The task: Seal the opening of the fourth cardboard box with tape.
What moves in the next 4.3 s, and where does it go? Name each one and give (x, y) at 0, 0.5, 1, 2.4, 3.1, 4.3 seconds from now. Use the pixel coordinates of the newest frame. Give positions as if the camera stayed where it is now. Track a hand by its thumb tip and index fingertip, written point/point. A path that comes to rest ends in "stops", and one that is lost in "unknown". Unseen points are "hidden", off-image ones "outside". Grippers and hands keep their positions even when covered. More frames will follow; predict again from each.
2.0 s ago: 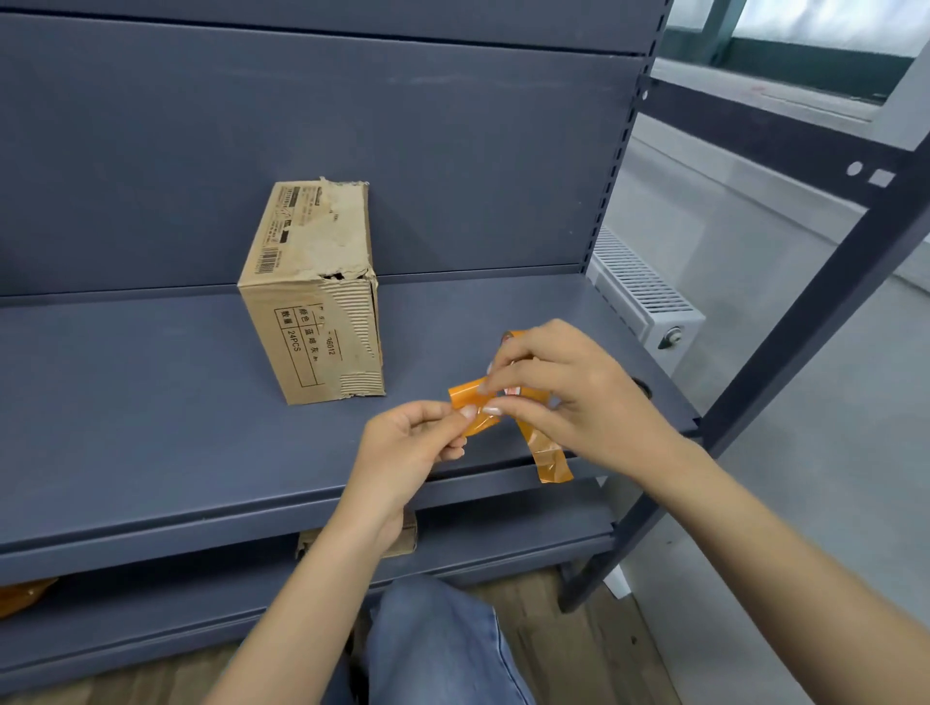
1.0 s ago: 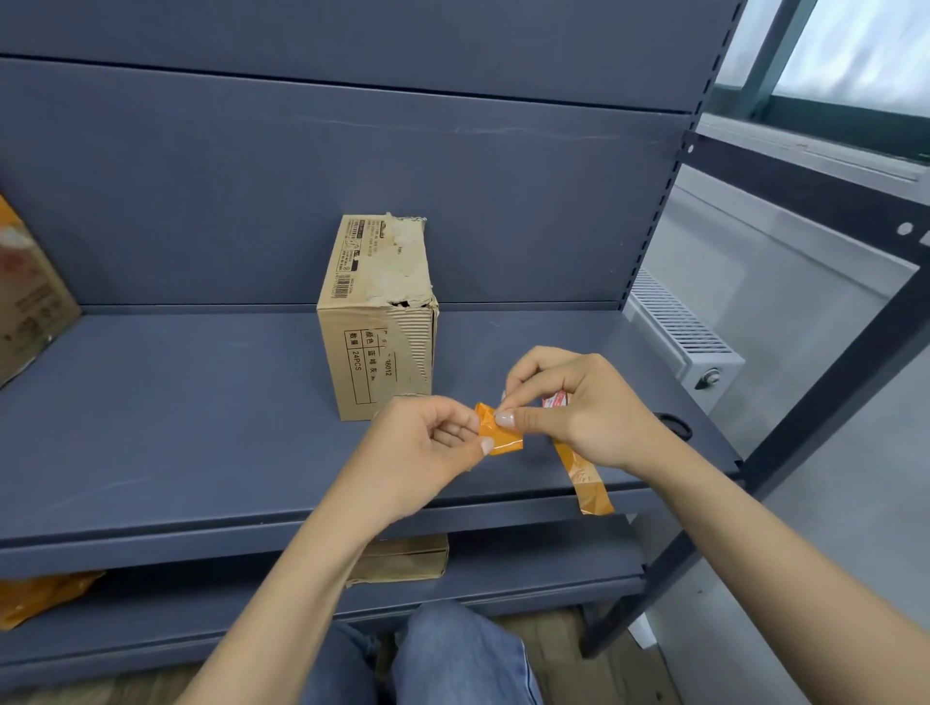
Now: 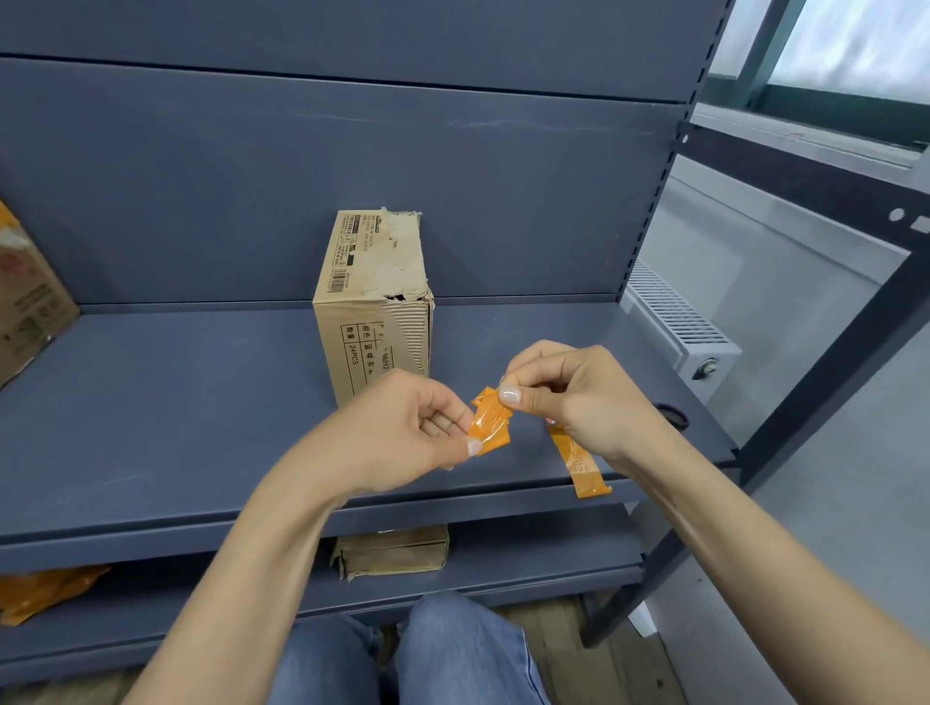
orange tape strip: (490, 420) (519, 346) (498, 361) (492, 376) (476, 375) (458, 364)
left hand: (482, 451)/(484, 442) (436, 336)/(436, 351) (503, 367)/(504, 370) (474, 390)/(473, 407) (463, 388)/(461, 399) (440, 405)/(445, 408)
right hand: (495, 396)/(495, 400) (546, 327)/(549, 333) (524, 351)/(524, 358) (559, 355)/(556, 351) (506, 368)/(502, 362) (483, 319)/(498, 291)

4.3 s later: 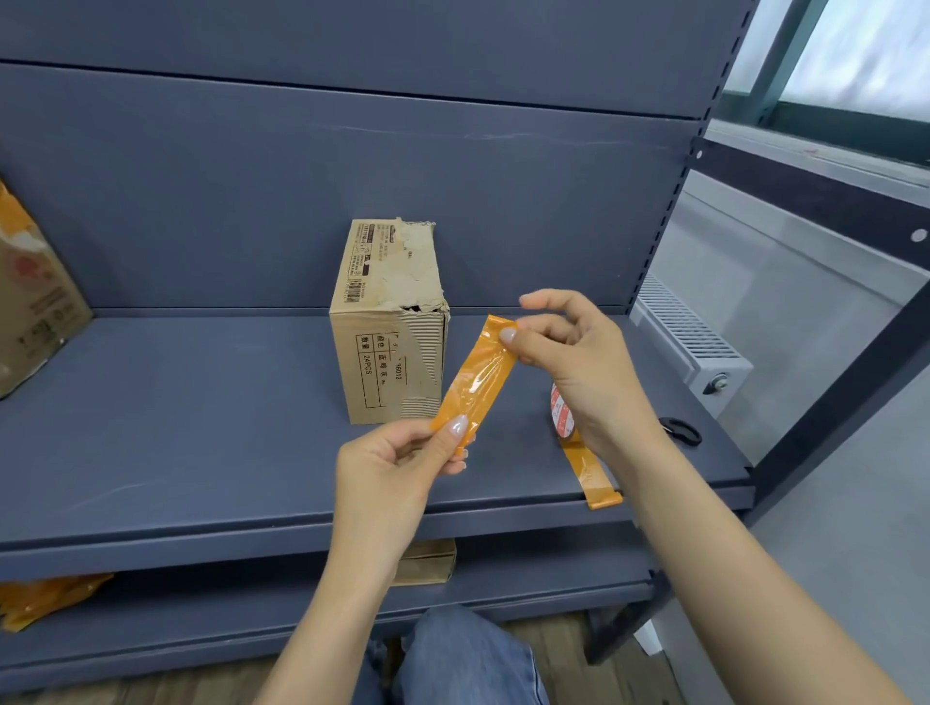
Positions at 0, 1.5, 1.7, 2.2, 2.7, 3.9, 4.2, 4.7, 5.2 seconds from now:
orange tape strip: (477, 378) (428, 320) (429, 322) (429, 326) (431, 325) (429, 312) (432, 321) stops
left hand: (458, 420)/(464, 423) (438, 348)/(439, 344) (440, 354)/(441, 349) (428, 355)/(435, 354) (432, 354)/(436, 354) (419, 333)/(422, 326) (413, 278)/(413, 258) (426, 310)/(420, 291) (416, 364)/(419, 293)
right hand: (502, 333)/(517, 306) (415, 277)/(419, 262) (419, 276)/(419, 269) (425, 319)/(421, 290) (425, 325)/(421, 292) (418, 334)/(416, 283) (430, 329)/(425, 285) (431, 328)/(427, 286) (433, 357)/(428, 287)

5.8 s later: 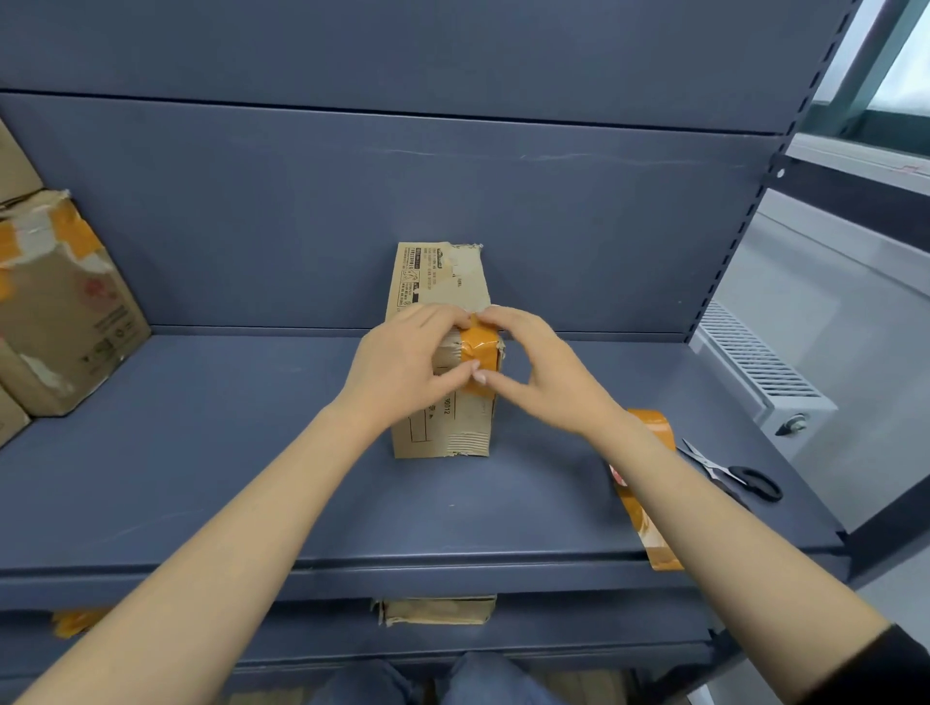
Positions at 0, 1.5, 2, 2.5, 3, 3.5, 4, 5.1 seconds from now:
left hand: (478, 359)/(468, 322) (472, 361)/(469, 325) (471, 391)/(476, 299) (470, 338)/(471, 330) (469, 336)/(471, 335) (477, 378)/(476, 306) (466, 343)/(469, 319) (532, 345)/(537, 318)
right hand: (475, 371)/(475, 315) (485, 361)/(481, 320) (480, 405)/(480, 314) (481, 345)/(477, 335) (483, 346)/(477, 336) (482, 381)/(480, 317) (480, 352)/(473, 325) (622, 432)/(609, 402)

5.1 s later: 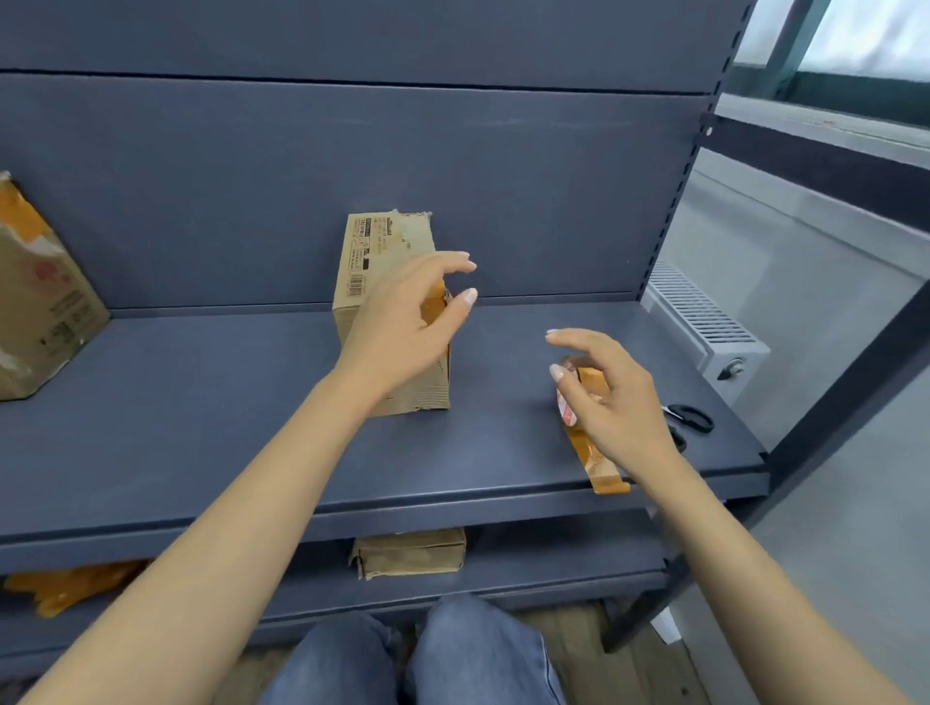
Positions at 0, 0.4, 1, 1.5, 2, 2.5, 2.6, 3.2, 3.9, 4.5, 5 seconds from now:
orange tape roll: (581, 392) (581, 392) (588, 391) (587, 388) (599, 397) (601, 406) (601, 407) (611, 419) stops
black-handled scissors: (679, 420) (679, 420) (679, 420) (679, 420) (679, 420) (679, 420) (679, 420) (679, 420) (679, 420) (664, 414) (729, 484)
left hand: (467, 291)/(473, 268) (577, 419)/(572, 380) (603, 405)/(578, 431) (596, 400)/(600, 404) (609, 438)/(587, 442) (617, 462)/(591, 449) (619, 467)/(593, 446) (666, 605)/(675, 625) (653, 601)/(657, 608) (665, 613)/(659, 616) (670, 617)/(662, 619)
right hand: (555, 368)/(543, 341) (603, 461)/(602, 430) (614, 491)/(608, 475) (615, 485)/(616, 483) (695, 595)/(690, 592) (668, 615)/(664, 604) (668, 615)/(664, 603) (676, 612)/(671, 596) (686, 640)/(697, 583) (660, 425)/(687, 426) (721, 503)/(744, 498)

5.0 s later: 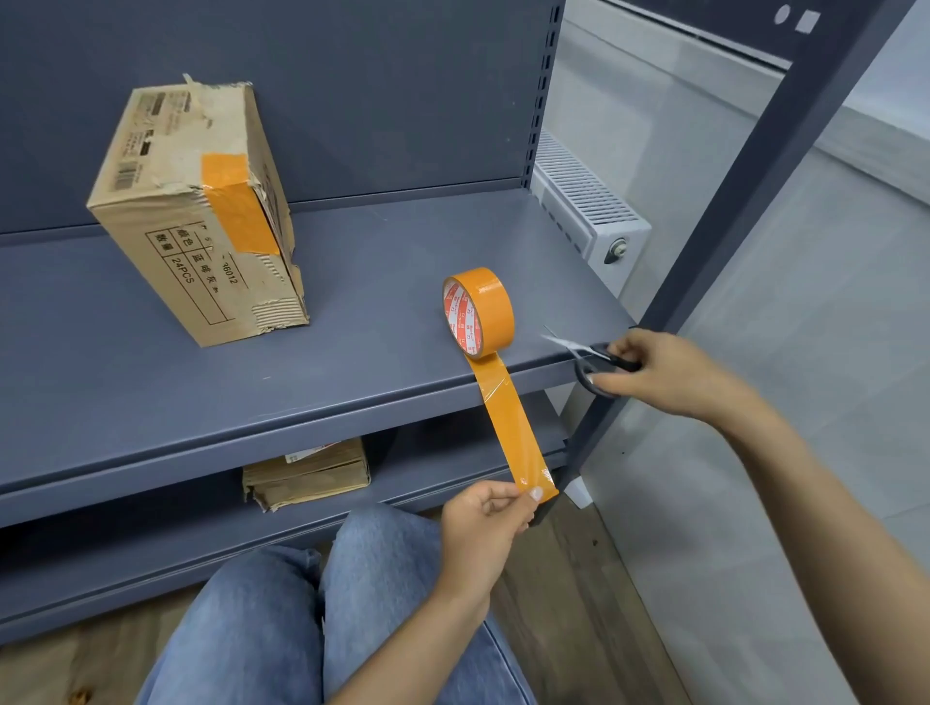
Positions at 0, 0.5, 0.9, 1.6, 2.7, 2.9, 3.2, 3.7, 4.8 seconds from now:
orange tape strip: hidden hidden hidden (517, 460) (518, 487) (509, 497) (482, 492) (398, 453) (150, 189)
black-handled scissors: (593, 359) (576, 419) (563, 415) (567, 424) (543, 320) stops
left hand: (537, 490)/(530, 493) (532, 494)/(525, 494) (536, 493)/(531, 493) (520, 497)/(516, 501) (518, 504)/(515, 505) (506, 504)/(501, 504) (477, 510)/(470, 507) (390, 499)/(382, 499) (192, 180)/(126, 182)
right hand: (585, 379)/(608, 371) (581, 430)/(578, 432) (566, 422)/(568, 432) (566, 435)/(572, 441) (549, 329)/(563, 355) (522, 412)/(543, 442) (465, 454)/(484, 498) (397, 403)/(402, 411) (173, 138)/(179, 161)

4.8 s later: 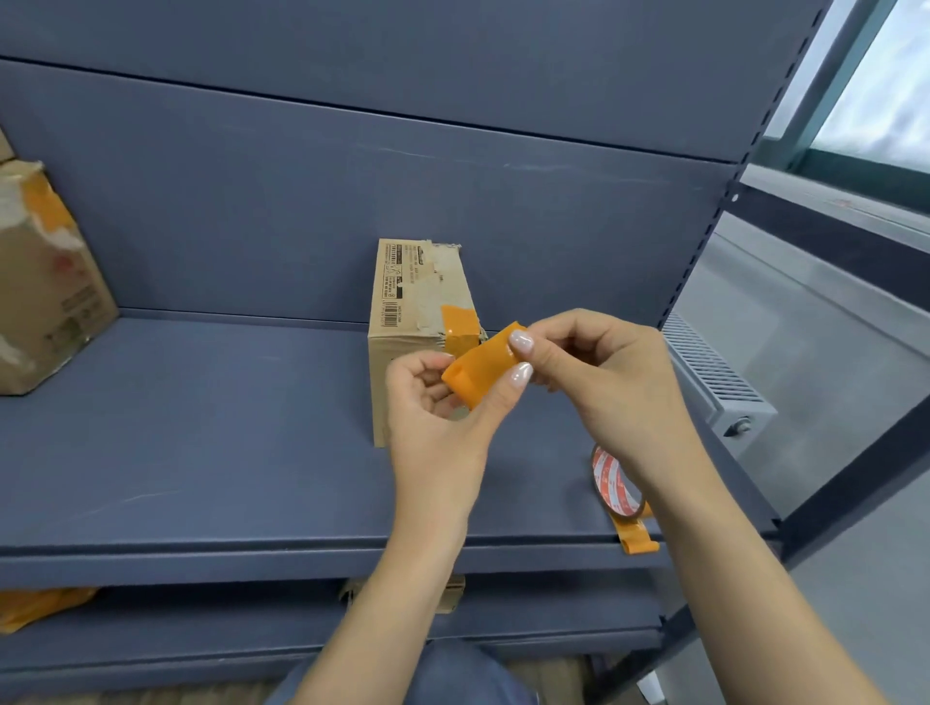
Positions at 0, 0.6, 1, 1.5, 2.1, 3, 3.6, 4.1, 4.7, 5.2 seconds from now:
orange tape strip: (484, 365) (494, 367) (477, 363) (420, 350) (419, 338) (418, 335) (422, 336) (419, 336) (424, 326) (431, 335)
left hand: (529, 371)/(458, 352) (469, 380)/(443, 376) (425, 376)/(420, 368) (377, 343)/(376, 339) (381, 330)/(380, 324) (375, 337)/(375, 317) (408, 338)/(377, 304) (383, 344)/(368, 313) (413, 352)/(419, 332) (421, 330)/(422, 323)
right hand: (513, 336)/(511, 351) (534, 336)/(532, 346) (535, 332)/(526, 343) (468, 343)/(473, 330) (464, 340)/(471, 327) (463, 339)/(500, 335) (432, 332)/(467, 315) (444, 338)/(459, 318) (445, 334)/(443, 326) (440, 328)/(439, 324)

